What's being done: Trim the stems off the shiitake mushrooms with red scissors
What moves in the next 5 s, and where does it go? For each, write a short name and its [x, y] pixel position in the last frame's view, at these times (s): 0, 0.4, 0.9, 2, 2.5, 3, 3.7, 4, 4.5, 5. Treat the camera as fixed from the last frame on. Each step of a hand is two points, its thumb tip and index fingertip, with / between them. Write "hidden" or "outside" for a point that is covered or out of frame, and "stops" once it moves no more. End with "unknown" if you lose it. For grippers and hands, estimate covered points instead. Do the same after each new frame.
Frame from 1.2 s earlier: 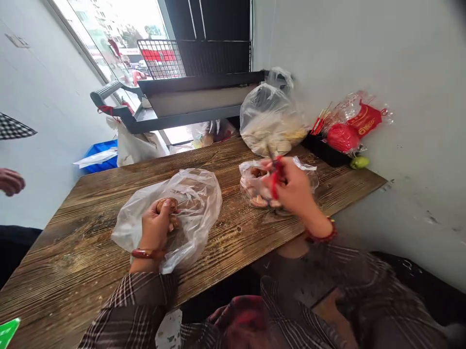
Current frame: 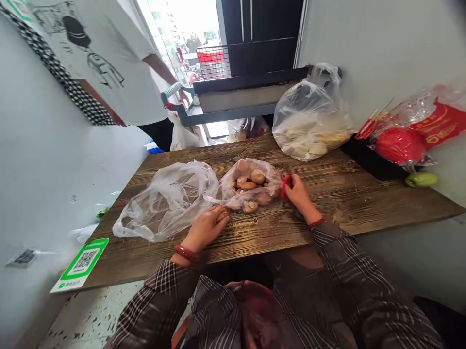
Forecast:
red-handled scissors: [285, 182] [246, 196] [277, 215] [265, 204] [271, 211] [265, 209] [267, 206] [261, 208] stops
clear bag of shiitake mushrooms: [250, 187] [244, 191] [245, 199] [250, 191] stops
left hand: [229, 217]/[228, 221] [229, 231]/[230, 231] [222, 237]/[224, 236] [234, 190]/[240, 196] [229, 195]/[241, 191] [227, 192]/[241, 193] [231, 197]/[240, 192] [228, 190]/[240, 195] [232, 191]/[245, 199] [234, 193]/[243, 204]
right hand: [281, 180]/[288, 179] [246, 204]/[248, 194] [267, 217]/[270, 216] [257, 210]/[260, 209] [264, 220]/[270, 218] [268, 216]/[271, 211] [268, 214]/[272, 206] [265, 217]/[269, 208] [263, 216]/[270, 207] [263, 217]/[272, 213]

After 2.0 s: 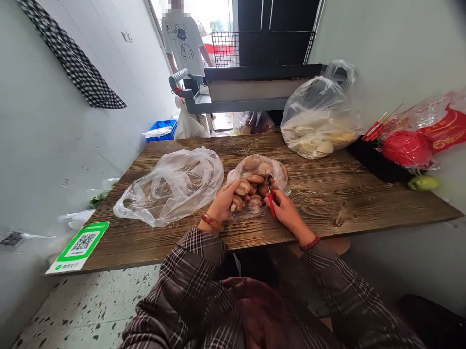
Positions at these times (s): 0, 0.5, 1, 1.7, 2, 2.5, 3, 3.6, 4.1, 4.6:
red-handled scissors: [272, 196] [278, 203] [271, 201] [274, 198] [269, 200] [270, 199] [268, 201] [275, 203] [272, 203] [278, 206]
left hand: [243, 179]/[248, 186] [239, 183]/[249, 181] [237, 180]/[249, 183] [241, 185]/[248, 182] [237, 178]/[249, 185] [242, 180]/[253, 189] [244, 182]/[251, 194] [244, 186]/[248, 179] [247, 191]/[250, 179] [248, 194]/[245, 177]
right hand: [264, 201]/[266, 201] [271, 211]/[277, 210] [274, 208]/[277, 203] [275, 205]/[279, 198] [273, 208]/[276, 200] [271, 206]/[278, 199] [270, 208]/[279, 205] [276, 210]/[283, 210] [275, 209]/[281, 208] [277, 212]/[288, 217]

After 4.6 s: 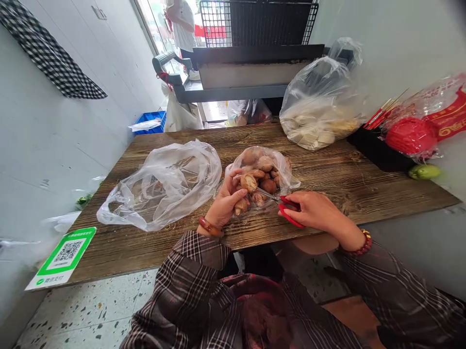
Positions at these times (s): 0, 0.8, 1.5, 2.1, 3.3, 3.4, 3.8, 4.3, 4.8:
red-handled scissors: [281, 202] [275, 197] [272, 194] [272, 194] [276, 167] [277, 164] [277, 175] [266, 190] [268, 182]
shiitake mushroom: [248, 182] [246, 181] [248, 181] [244, 181] [247, 191] [247, 188] [241, 181] [236, 178] [165, 175]
shiitake mushroom: [241, 205] [239, 203] [240, 202] [237, 202] [235, 209] [235, 206] [234, 204] [244, 201] [245, 195]
left hand: [250, 191]/[245, 172] [246, 185]/[246, 172] [252, 193]/[250, 170] [247, 186]/[243, 170] [242, 185]/[252, 182] [241, 184]/[251, 179] [235, 181]/[238, 170] [234, 182]/[232, 169] [200, 179]/[194, 161]
right hand: [280, 209]/[292, 213] [274, 203]/[284, 209] [274, 203]/[281, 199] [276, 203]/[279, 201] [264, 173]/[266, 169] [265, 171]/[267, 169] [258, 186]/[262, 182] [250, 196]/[253, 193] [253, 192]/[255, 191]

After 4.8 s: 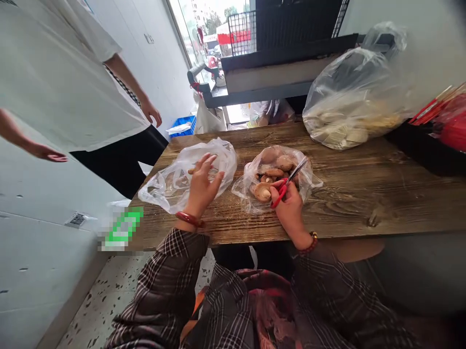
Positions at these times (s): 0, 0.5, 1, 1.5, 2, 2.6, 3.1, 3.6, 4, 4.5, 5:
red-handled scissors: [287, 181] [292, 172] [298, 185] [294, 186] [292, 184] [289, 184] [294, 185] [292, 184] [289, 182] [296, 188] [297, 189]
shiitake mushroom: [263, 192] [263, 166] [260, 170] [259, 174] [261, 176] [260, 176] [261, 171] [263, 173] [263, 170] [260, 170] [263, 172]
left hand: [223, 175]/[218, 158] [265, 171]/[267, 157] [256, 170]/[264, 164] [255, 166]/[265, 169] [257, 169]/[267, 173] [257, 170]/[267, 175] [255, 169]/[259, 167] [262, 176]/[265, 164] [262, 178]/[263, 164] [262, 180]/[259, 158] [257, 171]/[261, 163]
right hand: [270, 189]/[273, 189] [282, 178]/[284, 176] [301, 195]/[302, 185] [298, 193]/[306, 187] [295, 192]/[305, 185] [292, 192]/[303, 190] [297, 193]/[304, 187] [294, 192]/[300, 188] [289, 190]/[303, 193] [298, 196]/[304, 200] [297, 193]/[310, 204]

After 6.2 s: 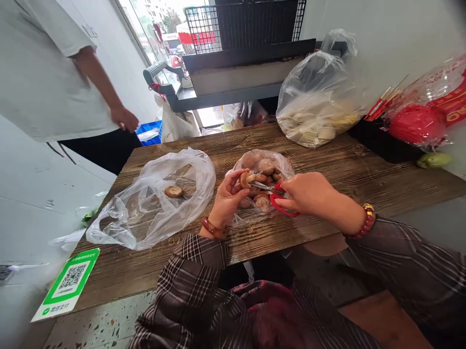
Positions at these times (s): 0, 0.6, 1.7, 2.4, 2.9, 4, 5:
red-handled scissors: [272, 190] [285, 179] [259, 177] [266, 167] [257, 177] [267, 185] [252, 170]
shiitake mushroom: [248, 179] [243, 179] [241, 184] [244, 180] [240, 177] [235, 187] [236, 188]
left hand: [252, 190]/[246, 172] [242, 182]/[242, 171] [251, 186]/[254, 179] [250, 186]/[250, 173] [246, 183]/[242, 169] [235, 175]/[246, 182] [234, 176]/[244, 183]
right hand: [272, 198]/[287, 195] [280, 187]/[285, 187] [250, 183]/[255, 181] [251, 180]/[256, 176] [249, 187]/[246, 179] [272, 190]/[279, 183] [242, 187]/[248, 180]

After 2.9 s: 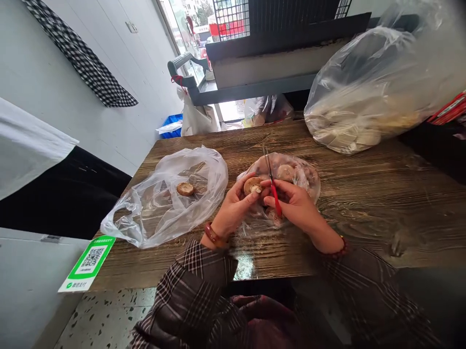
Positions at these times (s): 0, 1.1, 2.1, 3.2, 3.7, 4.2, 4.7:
red-handled scissors: [273, 186] [285, 197] [268, 179] [291, 187] [307, 155] [298, 158] [304, 160]
shiitake mushroom: [253, 187] [252, 194] [254, 194] [183, 195] [199, 179] stops
left hand: [260, 194]/[257, 175] [247, 183]/[259, 190] [247, 183]/[258, 190] [184, 197]/[187, 187] [290, 199]/[298, 194] [238, 186]/[241, 177] [272, 187]/[280, 177]
right hand: [262, 198]/[261, 187] [291, 205]/[299, 196] [254, 197]/[262, 189] [287, 199]/[285, 190] [300, 164]/[299, 158] [291, 170]/[290, 160] [295, 172]/[294, 162]

